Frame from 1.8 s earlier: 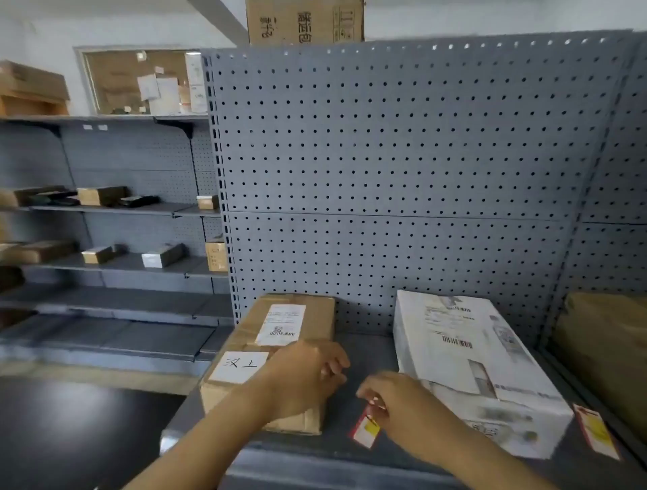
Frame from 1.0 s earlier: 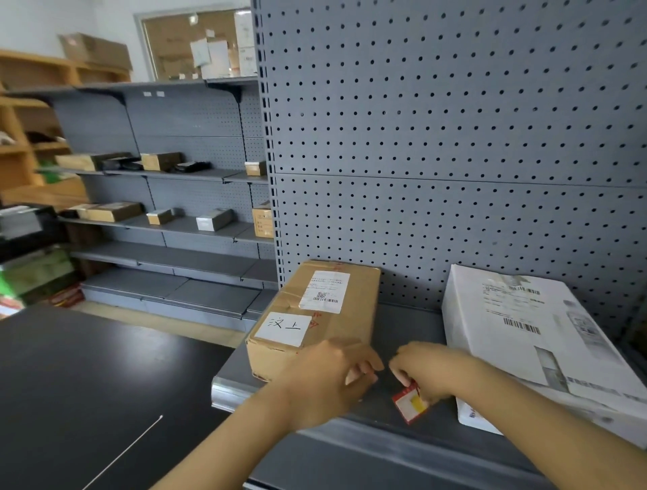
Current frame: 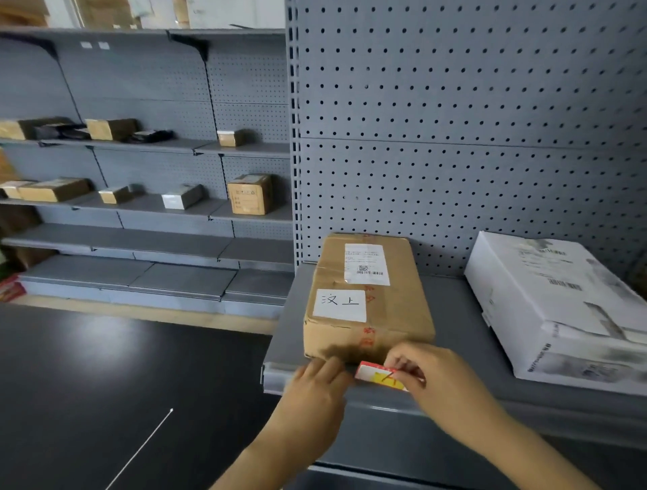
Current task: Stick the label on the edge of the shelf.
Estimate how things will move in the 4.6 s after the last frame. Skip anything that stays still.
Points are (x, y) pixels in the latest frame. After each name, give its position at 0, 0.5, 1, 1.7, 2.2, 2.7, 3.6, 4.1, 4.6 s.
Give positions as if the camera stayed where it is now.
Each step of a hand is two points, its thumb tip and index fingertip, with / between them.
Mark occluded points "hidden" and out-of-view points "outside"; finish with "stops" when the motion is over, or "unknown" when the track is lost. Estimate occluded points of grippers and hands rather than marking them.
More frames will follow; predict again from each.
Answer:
red and yellow label marked A: (382, 377) (376, 372) (368, 372) (360, 382) (368, 382) (423, 386) stops
left hand: (342, 419)/(357, 391) (333, 429)/(355, 390) (332, 422)/(358, 387) (339, 443)/(357, 399) (362, 457)/(380, 420) (599, 466)/(614, 444) outside unknown
right hand: (392, 376)/(387, 373) (390, 377)/(384, 369) (382, 376)/(376, 366) (369, 387)/(366, 377) (391, 385)/(384, 371) outside outside outside outside

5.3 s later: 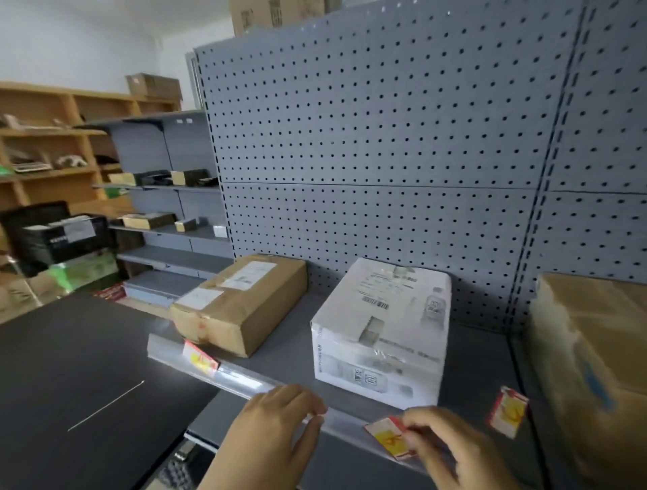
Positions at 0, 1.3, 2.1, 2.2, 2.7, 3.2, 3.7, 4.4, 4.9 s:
red and yellow label marked B: (392, 437) (358, 401) (357, 414) stops
red and yellow label marked C: (508, 412) (508, 412) (508, 412) (508, 412) (503, 418) (495, 422) (504, 428) outside outside
left hand: (320, 419)/(326, 421) (323, 440)/(339, 430) (333, 427)/(344, 424) (339, 427)/(346, 424) (360, 429)/(352, 436) (359, 415)/(351, 433) (408, 422)/(413, 442) outside outside
right hand: (395, 448)/(393, 433) (367, 408)/(353, 391) (442, 436)/(429, 421) (486, 439)/(469, 417) (516, 407)/(481, 386) (487, 422)/(489, 403) (516, 420)/(499, 400) outside outside

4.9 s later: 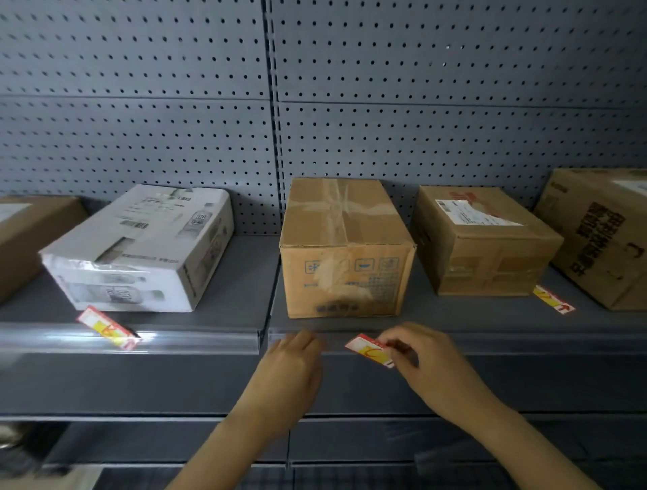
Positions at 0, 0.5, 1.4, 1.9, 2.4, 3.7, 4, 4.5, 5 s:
red and yellow label marked C: (372, 351) (348, 321) (353, 338) (345, 338) stops
red and yellow label marked D: (553, 300) (553, 300) (553, 300) (553, 300) (558, 293) (564, 288) (585, 301) (538, 322) (522, 323)
left hand: (313, 366)/(325, 358) (322, 358)/(334, 351) (342, 351)/(355, 346) (495, 344)/(504, 340) (553, 317)/(548, 323) (512, 299)/(511, 304) (516, 318)/(511, 323) (493, 350)/(500, 341) (482, 365)/(498, 342)
right hand: (385, 352)/(375, 344) (366, 319)/(357, 311) (387, 325)/(377, 316) (550, 328)/(538, 322) (598, 304)/(589, 297) (569, 276)/(572, 275) (593, 295)/(597, 285) (549, 322)/(548, 311) (531, 322)/(524, 312)

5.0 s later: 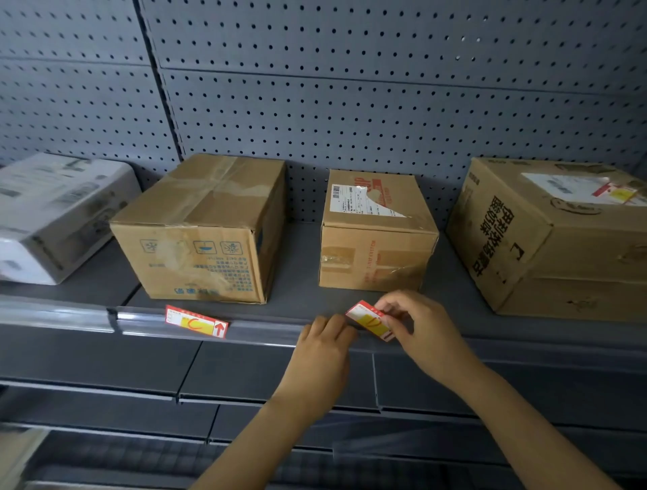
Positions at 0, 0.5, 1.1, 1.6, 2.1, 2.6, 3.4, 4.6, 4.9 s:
red and yellow label marked D: (372, 320) (369, 332) (349, 332) stops
red and yellow label marked E: outside outside outside outside outside outside outside (626, 332) (609, 335)
left hand: (336, 361)/(356, 339) (341, 365)/(361, 337) (432, 331)/(436, 314) outside outside outside outside (591, 351)/(590, 353) (580, 370)/(580, 358)
right hand: (387, 321)/(375, 309) (379, 326)/(369, 321) (490, 327)/(476, 318) outside outside outside outside outside/(630, 316) (634, 334)/(623, 324)

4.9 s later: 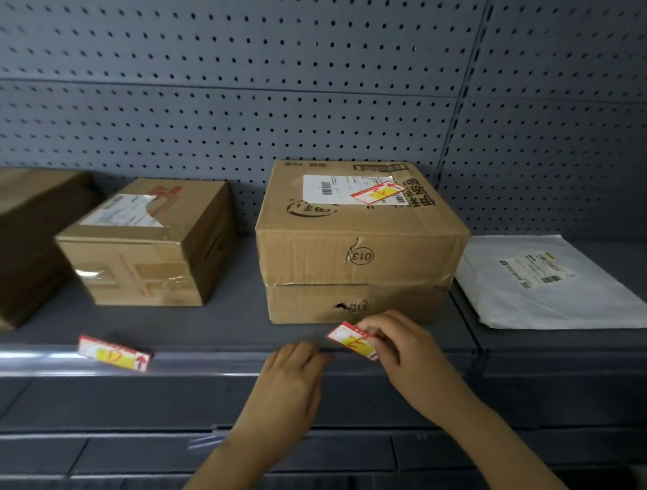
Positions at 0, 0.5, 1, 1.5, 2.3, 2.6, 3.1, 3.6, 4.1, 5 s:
red and yellow label marked E: (355, 340) (344, 337) (344, 352) (338, 353) hidden hidden hidden hidden (340, 356) (340, 356)
red and yellow label marked F: (378, 193) (378, 193) (378, 193) (378, 193) (377, 192) (377, 192) (386, 166) (568, 197) (634, 356) (620, 349)
left hand: (317, 380)/(334, 365) (315, 393)/(337, 364) (316, 400)/(335, 361) (303, 358)/(311, 345) (327, 131)/(332, 140) (336, 136)/(343, 142) (337, 145)/(343, 153) (450, 216)/(452, 211) (576, 347)/(574, 353) (555, 416)/(569, 390)
right hand: (372, 337)/(356, 329) (360, 335)/(349, 323) (352, 347)/(341, 338) (348, 336)/(330, 326) (375, 188)/(360, 167) (377, 191)/(368, 179) (394, 157)/(389, 152) (600, 186)/(578, 186) outside (639, 350)/(638, 341)

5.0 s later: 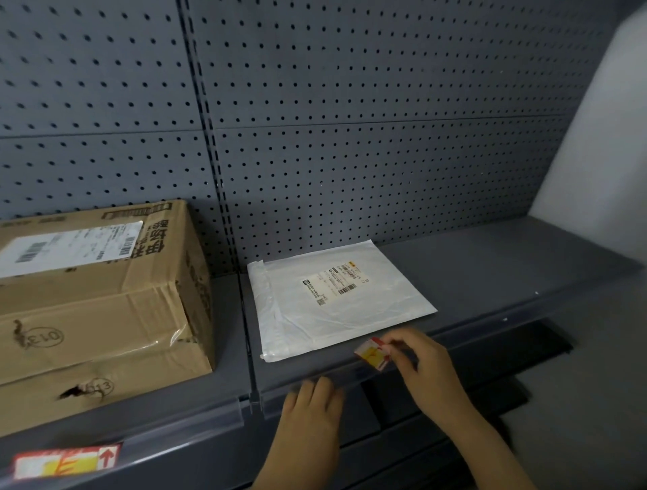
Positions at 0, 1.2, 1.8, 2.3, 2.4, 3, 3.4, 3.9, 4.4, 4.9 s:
red and yellow label marked E: (66, 462) (66, 462) (66, 462) (66, 462) (66, 462) (66, 462) (66, 462) (67, 464) (83, 468) (104, 466)
red and yellow label marked F: (374, 353) (373, 368) (372, 372) (370, 371) (370, 371) (362, 374) stops
left hand: (330, 441)/(344, 407) (349, 409)/(364, 360) (347, 389)/(366, 373) (341, 422)/(352, 393) (343, 411)/(355, 388) (330, 428)/(350, 382) (214, 456)/(225, 421) (27, 473)/(18, 450) (29, 476)/(39, 483) outside/(60, 483)
right hand: (388, 350)/(379, 344) (393, 370)/(384, 353) (388, 358)/(383, 363) (390, 377)/(379, 363) (393, 381)/(380, 362) (380, 400)/(371, 370) (261, 430)/(241, 419) (89, 479)/(83, 468) (119, 473)/(90, 475) (140, 484)/(113, 472)

